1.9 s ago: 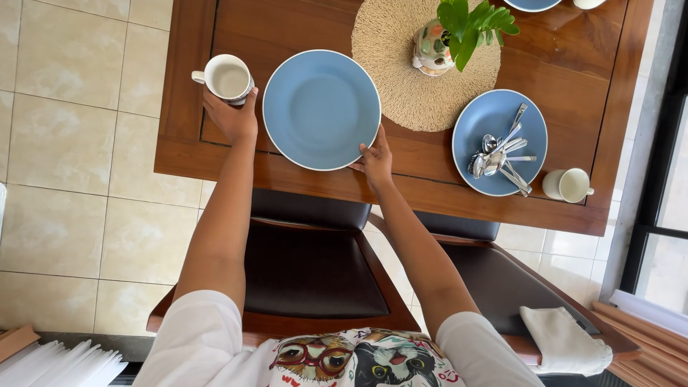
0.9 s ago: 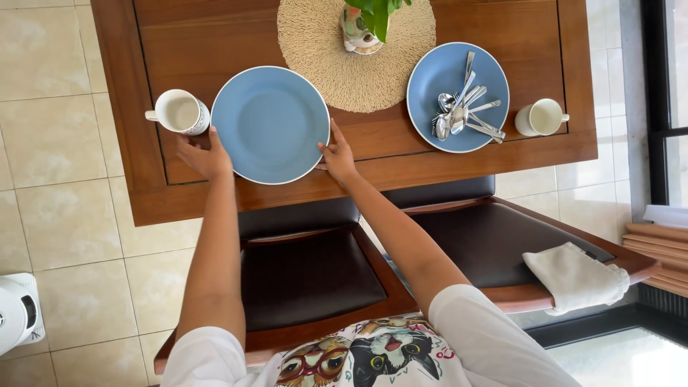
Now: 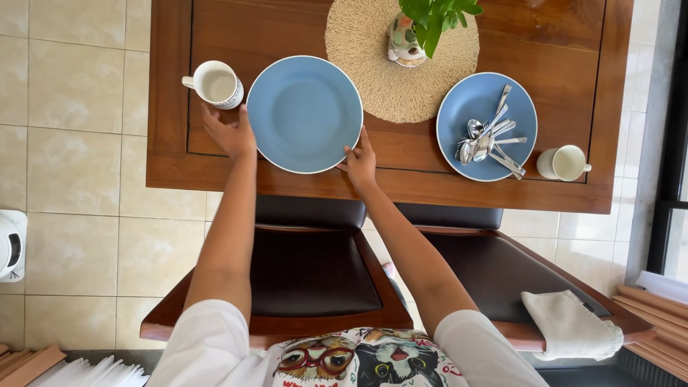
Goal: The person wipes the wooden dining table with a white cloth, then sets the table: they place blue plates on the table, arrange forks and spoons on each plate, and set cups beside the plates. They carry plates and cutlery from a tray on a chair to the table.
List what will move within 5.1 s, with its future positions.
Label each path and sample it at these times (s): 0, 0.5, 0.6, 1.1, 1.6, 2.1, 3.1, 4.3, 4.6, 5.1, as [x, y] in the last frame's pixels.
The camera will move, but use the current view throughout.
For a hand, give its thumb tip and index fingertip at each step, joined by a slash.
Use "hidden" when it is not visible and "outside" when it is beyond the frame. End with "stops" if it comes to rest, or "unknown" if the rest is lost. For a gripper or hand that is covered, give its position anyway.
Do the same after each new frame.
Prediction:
blue plate with white rim: [486, 127] [486, 127] [486, 127] [486, 127] [490, 128] [494, 132] [495, 131] [527, 142] [528, 139] [535, 140]
cream mug: [562, 163] [562, 163] [562, 163] [562, 163] [568, 162] [582, 147] [612, 117] stops
left hand: [243, 108]/[205, 103] [244, 96]/[199, 88] [246, 97]/[204, 93] [378, 134]/[370, 122] [461, 166]/[443, 146] [466, 170]/[443, 148] [466, 168]/[442, 148] [489, 170]/[472, 144] [491, 167]/[473, 141] [497, 165]/[478, 139]
right hand: [347, 147]/[366, 126] [348, 147]/[365, 126] [349, 148]/[367, 128] [474, 151]/[476, 146] [560, 184]/[610, 146] [574, 164]/[621, 133] [581, 126]/[611, 116] [586, 160]/[595, 158] [613, 134]/[630, 120] [625, 126]/[641, 108]

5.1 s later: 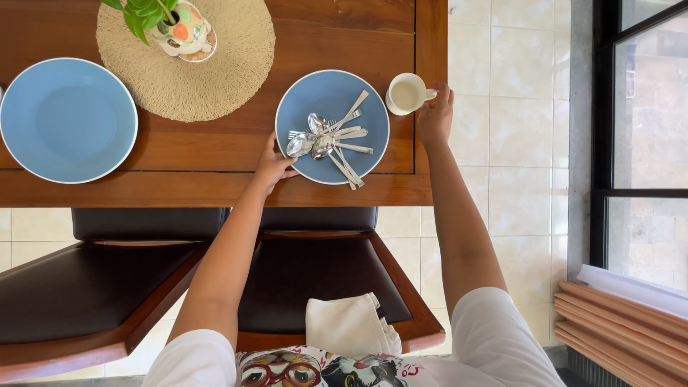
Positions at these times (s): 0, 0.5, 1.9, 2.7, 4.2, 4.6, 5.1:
silver spoon: hidden hidden hidden [280, 147] [272, 166] [262, 173] [282, 181]
left hand: [296, 157]/[278, 130] [295, 155]/[279, 128] [296, 168]/[283, 153] [283, 148]/[294, 157] [272, 167]/[283, 175] [264, 174]/[275, 182] [282, 179]/[291, 188]
right hand: [427, 106]/[434, 84] [431, 118]/[429, 112] [341, 122]/[340, 119] [329, 149]/[322, 141] [330, 145]/[333, 142] [343, 151]/[341, 146] [346, 154]/[340, 147]

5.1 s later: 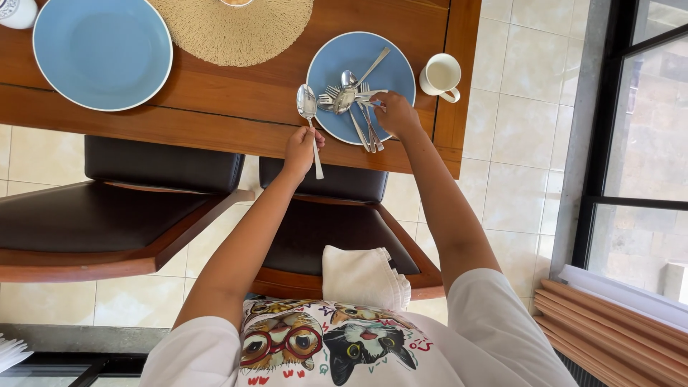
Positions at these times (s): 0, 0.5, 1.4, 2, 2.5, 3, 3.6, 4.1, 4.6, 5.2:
silver spoon: [312, 129] [322, 133] [90, 48] [82, 32] [77, 26] [92, 39] [112, 43] [108, 42] [106, 41] [116, 45]
silver fork: [363, 100] [393, 116] [150, 61] [117, 43] [99, 41] [71, 38] [92, 45] [90, 42] [91, 43] [95, 46]
left hand: [312, 127]/[319, 138] [322, 130]/[328, 142] [95, 53]/[102, 62] [84, 37]/[91, 43] [82, 34]/[88, 41] [62, 35]/[76, 50] [86, 39]/[95, 54] [86, 41]/[80, 45] [89, 41]/[84, 46] [191, 79]/[190, 80]
right hand: [377, 109]/[372, 102] [405, 118]/[404, 119] [149, 68]/[148, 71] [112, 49]/[114, 53] [96, 46]/[97, 49] [93, 42]/[104, 51] [112, 48]/[122, 56] [109, 47]/[117, 54] [108, 48]/[117, 55] [193, 99]/[195, 92]

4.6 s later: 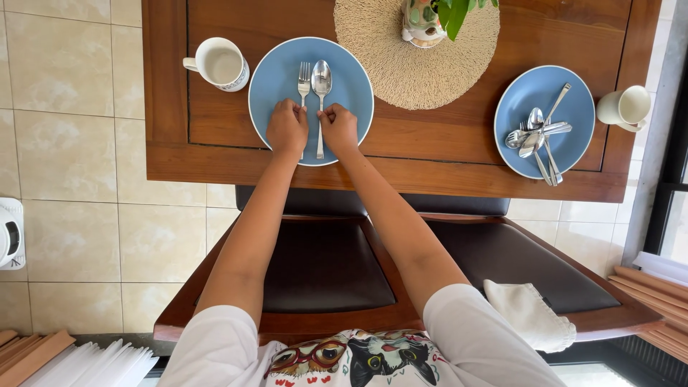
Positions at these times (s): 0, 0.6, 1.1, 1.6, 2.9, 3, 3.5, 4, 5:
silver spoon: [320, 106] [337, 113] stops
silver fork: [302, 108] [318, 115] stops
bunch of silver spoons and forks: hidden hidden hidden hidden [562, 138] [545, 144] [498, 154] [505, 153] [501, 162]
left hand: [305, 107]/[299, 112] [426, 147]/[422, 147] [507, 171]/[501, 171] [509, 169]/[504, 179] [551, 163]/[543, 163] [545, 154]/[541, 150] [499, 151]/[505, 156] [516, 150]/[512, 154] [502, 154]/[507, 166]
right hand: [320, 112]/[325, 117] [425, 165]/[423, 157] [581, 165]/[583, 158] [570, 141]/[560, 121] [566, 147]/[564, 144] [554, 155]/[550, 151] [548, 145]/[544, 137] [550, 136]/[551, 134] [550, 160]/[557, 157]

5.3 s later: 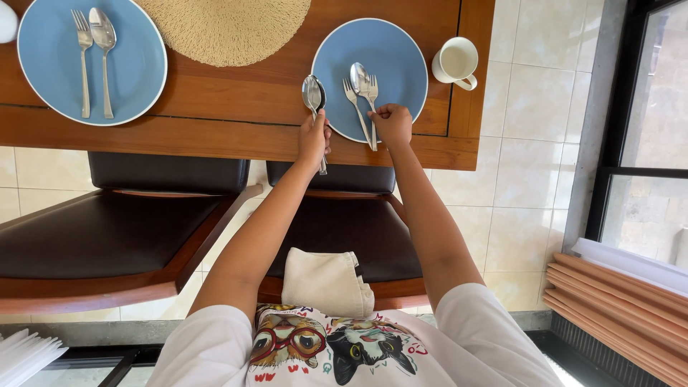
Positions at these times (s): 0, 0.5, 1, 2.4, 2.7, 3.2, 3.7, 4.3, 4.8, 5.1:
silver spoon: [369, 101] [353, 97] [368, 79] [371, 80] [379, 82] [375, 86] stops
bunch of silver spoons and forks: [317, 120] [334, 113] [322, 107] [298, 121] [298, 123] [301, 126] [300, 125] [308, 113] [306, 116] [304, 119]
left hand: [322, 111]/[326, 124] [350, 107]/[347, 116] [337, 107]/[338, 107] [312, 123]/[311, 122] [311, 124]/[310, 123] [315, 128]/[314, 126] [314, 125]/[312, 124] [321, 114]/[319, 114] [320, 115]/[318, 116] [317, 121]/[316, 122]
right hand: [370, 114]/[377, 114] [352, 108]/[354, 110] [365, 94]/[367, 99] [356, 88]/[360, 99] [364, 83]/[373, 92] [374, 89]/[376, 88] [376, 88]/[381, 91] [412, 109]/[421, 104] [413, 113]/[423, 108] [466, 91]/[487, 77]

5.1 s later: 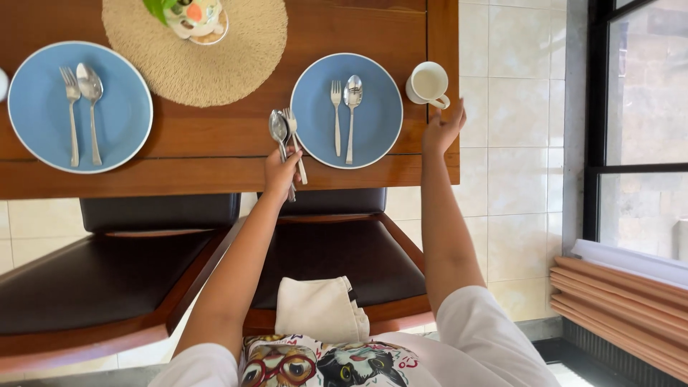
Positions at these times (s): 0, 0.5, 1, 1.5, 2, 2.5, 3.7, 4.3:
bunch of silver spoons and forks: [287, 151] [279, 153] [311, 163] [437, 228] [605, 178] [592, 61] outside outside
left hand: [300, 151]/[299, 152] [293, 153]/[293, 153] [326, 166]/[325, 164] [442, 233]/[445, 234] [600, 171]/[597, 187] [589, 58]/[589, 72] outside outside
right hand: [439, 111]/[458, 97] [438, 103]/[441, 88] [406, 124]/[410, 120] [456, 230]/[442, 220] [617, 184]/[598, 180] [610, 64]/[594, 67] outside outside

